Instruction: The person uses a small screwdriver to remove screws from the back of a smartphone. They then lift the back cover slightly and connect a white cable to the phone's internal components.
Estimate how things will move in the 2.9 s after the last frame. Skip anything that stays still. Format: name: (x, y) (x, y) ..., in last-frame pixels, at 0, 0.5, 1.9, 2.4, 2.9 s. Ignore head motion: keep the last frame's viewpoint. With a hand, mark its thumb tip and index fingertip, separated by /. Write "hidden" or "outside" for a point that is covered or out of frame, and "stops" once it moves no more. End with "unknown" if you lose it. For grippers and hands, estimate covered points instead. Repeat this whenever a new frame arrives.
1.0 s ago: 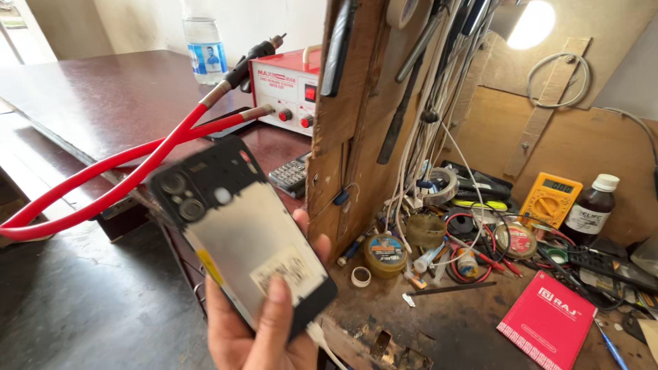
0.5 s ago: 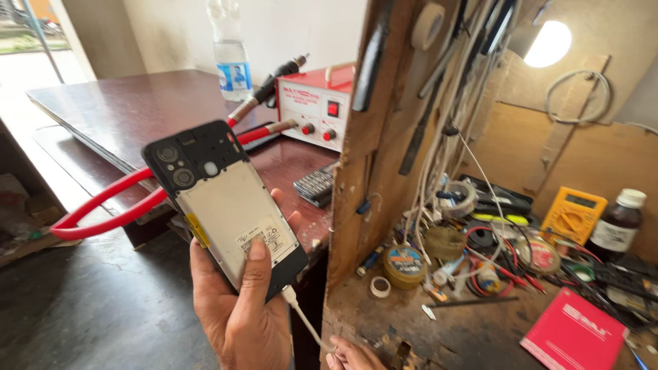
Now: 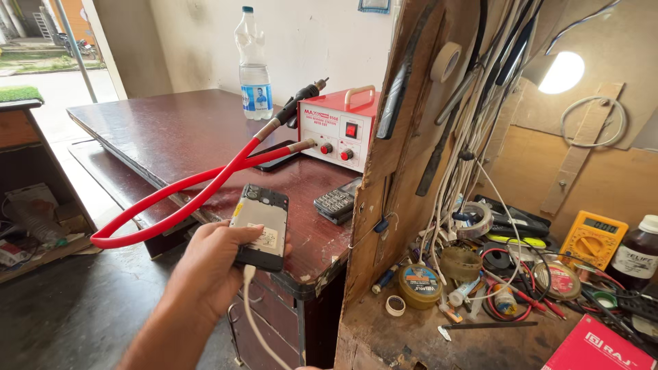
smartphone with exposed back: (261, 225) (282, 219) (291, 205) (326, 219) (419, 257)
white charging cable: (251, 319) (261, 305) (260, 292) (299, 311) (403, 363)
left hand: (255, 227)/(265, 226) (278, 216)/(278, 216) (291, 208)/(270, 193) unknown

